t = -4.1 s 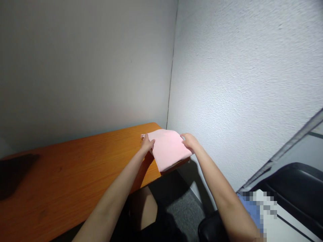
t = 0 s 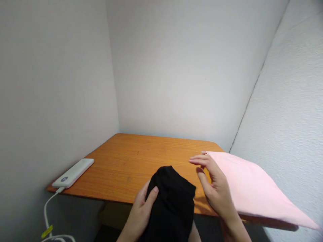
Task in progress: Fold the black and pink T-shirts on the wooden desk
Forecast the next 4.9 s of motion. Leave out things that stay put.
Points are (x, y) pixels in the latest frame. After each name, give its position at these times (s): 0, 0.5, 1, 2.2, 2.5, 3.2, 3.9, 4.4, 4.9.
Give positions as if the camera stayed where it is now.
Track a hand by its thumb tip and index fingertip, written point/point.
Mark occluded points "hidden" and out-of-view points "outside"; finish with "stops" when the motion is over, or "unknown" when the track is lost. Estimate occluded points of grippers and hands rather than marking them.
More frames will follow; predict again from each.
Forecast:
black T-shirt with Chanel logo: (171, 205) (176, 219) (181, 206) (162, 173) (162, 176) (161, 175) (146, 174) (144, 165) (146, 165)
left hand: (160, 187)/(163, 180) (126, 185)/(133, 178) (64, 119)/(67, 115) (150, 143)/(148, 139) (175, 160)/(175, 152) (203, 196)/(208, 192) unknown
right hand: (196, 171)/(189, 168) (233, 187)/(226, 189) (318, 108)/(288, 109) (176, 148)/(181, 146) (184, 139)/(187, 138) (188, 137)/(188, 137) (139, 136)/(141, 136) (145, 145)/(147, 140) (139, 151)/(146, 144)

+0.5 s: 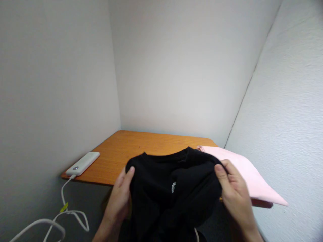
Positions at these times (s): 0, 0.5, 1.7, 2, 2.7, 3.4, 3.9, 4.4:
black T-shirt with Chanel logo: (173, 195) (175, 174) (161, 166) (162, 168) (161, 166) (147, 166) (145, 157) (147, 158)
left hand: (133, 168)/(138, 165) (87, 114)/(87, 111) (150, 139)/(148, 136) (173, 153)/(173, 146) (196, 182)/(200, 178) unknown
right hand: (215, 166)/(210, 169) (267, 106)/(254, 108) (174, 144)/(179, 142) (182, 135)/(184, 135) (185, 133)/(186, 134) (140, 132)/(141, 133) (146, 141)/(147, 137) (140, 146)/(147, 140)

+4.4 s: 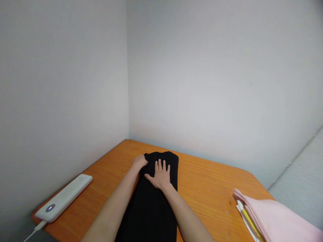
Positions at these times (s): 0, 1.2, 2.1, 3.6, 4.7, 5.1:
black T-shirt with Chanel logo: (154, 198) (163, 227) (163, 227) outside outside outside
left hand: (150, 159)/(148, 156) (159, 177)/(159, 165) outside (203, 208)/(192, 195) outside outside
right hand: (146, 174)/(157, 162) (160, 168)/(162, 159) outside outside outside outside

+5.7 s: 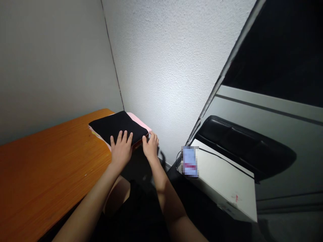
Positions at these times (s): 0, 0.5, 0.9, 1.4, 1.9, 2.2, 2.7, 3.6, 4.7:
pink T-shirt: (140, 122) (140, 122) (130, 119) (74, 136) hidden hidden hidden hidden hidden
black T-shirt with Chanel logo: (119, 128) (119, 128) (118, 134) (53, 152) hidden hidden hidden (26, 188) (43, 192)
stack of folded white, yellow and black clothes: (93, 137) (93, 137) (94, 138) (22, 161) outside outside outside stops
left hand: (132, 145)/(133, 134) (123, 140)/(112, 132) (113, 136)/(103, 141) unknown
right hand: (145, 137)/(150, 132) (143, 127)/(153, 126) (123, 130)/(125, 128) unknown

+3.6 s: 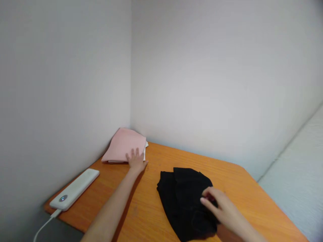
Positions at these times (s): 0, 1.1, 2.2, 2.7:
black T-shirt with Chanel logo: (188, 200) outside outside (193, 204)
left hand: (146, 161)/(143, 153) (207, 239)/(194, 221) (190, 153)/(174, 154) (176, 169)/(174, 162)
right hand: (204, 200)/(204, 198) (212, 218)/(209, 226) outside (209, 180)/(211, 173)

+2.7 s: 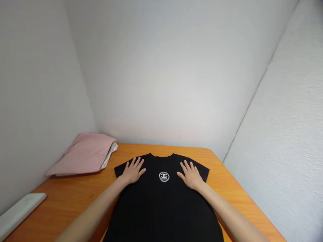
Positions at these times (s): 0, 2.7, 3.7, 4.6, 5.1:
black T-shirt with Chanel logo: (164, 198) (153, 203) (137, 206) (144, 200) (145, 191)
left hand: (145, 168)/(144, 161) outside/(183, 238) outside/(104, 237) (132, 158)/(129, 156) (136, 153)/(134, 152)
right hand: (178, 171)/(181, 163) (172, 138)/(172, 137) (142, 153)/(140, 151) (135, 170)/(145, 158) (134, 172)/(145, 158)

